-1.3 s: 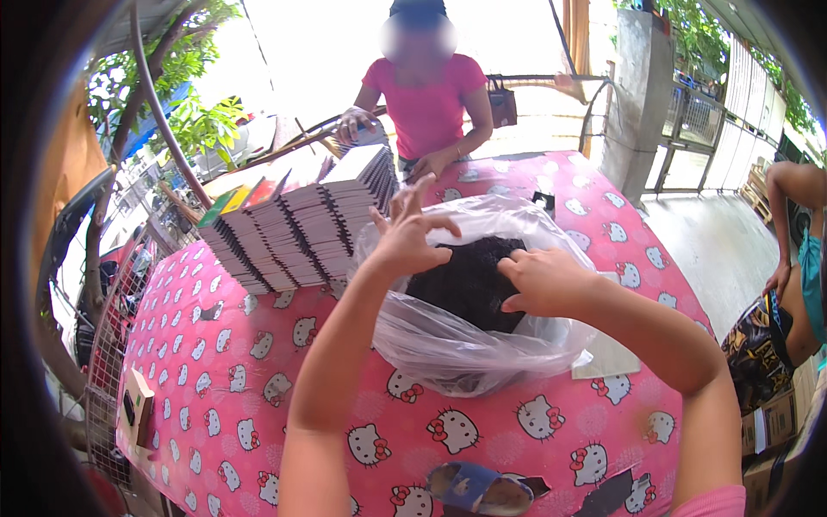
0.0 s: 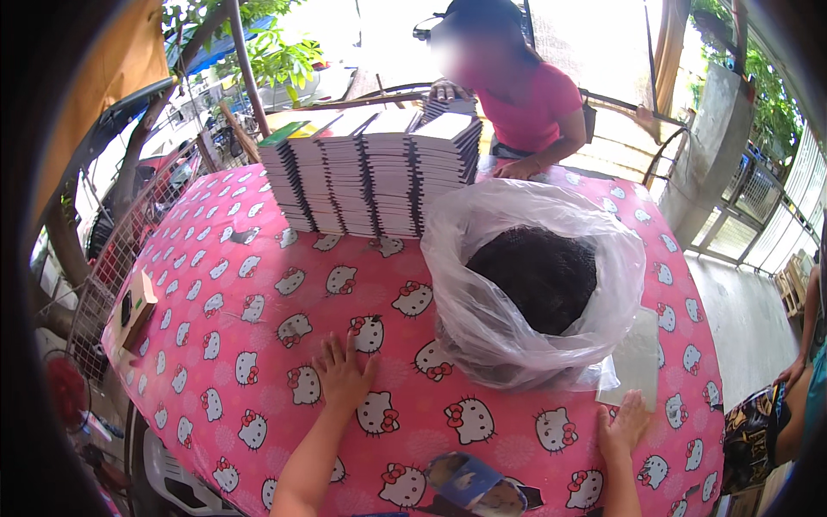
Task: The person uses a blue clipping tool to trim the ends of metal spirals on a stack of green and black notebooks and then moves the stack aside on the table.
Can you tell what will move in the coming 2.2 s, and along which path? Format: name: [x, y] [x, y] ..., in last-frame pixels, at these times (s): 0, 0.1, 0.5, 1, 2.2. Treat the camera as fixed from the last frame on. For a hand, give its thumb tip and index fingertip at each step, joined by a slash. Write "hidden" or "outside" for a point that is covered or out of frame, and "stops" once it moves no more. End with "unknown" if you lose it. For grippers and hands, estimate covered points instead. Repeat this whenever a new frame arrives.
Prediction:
blue slide sandal: [476, 483] [476, 483] [476, 483] [516, 465] [598, 474]
right hand: [599, 407]/[632, 391] [601, 407]/[633, 391] [608, 407]/[638, 393] [502, 493]/[547, 446] outside

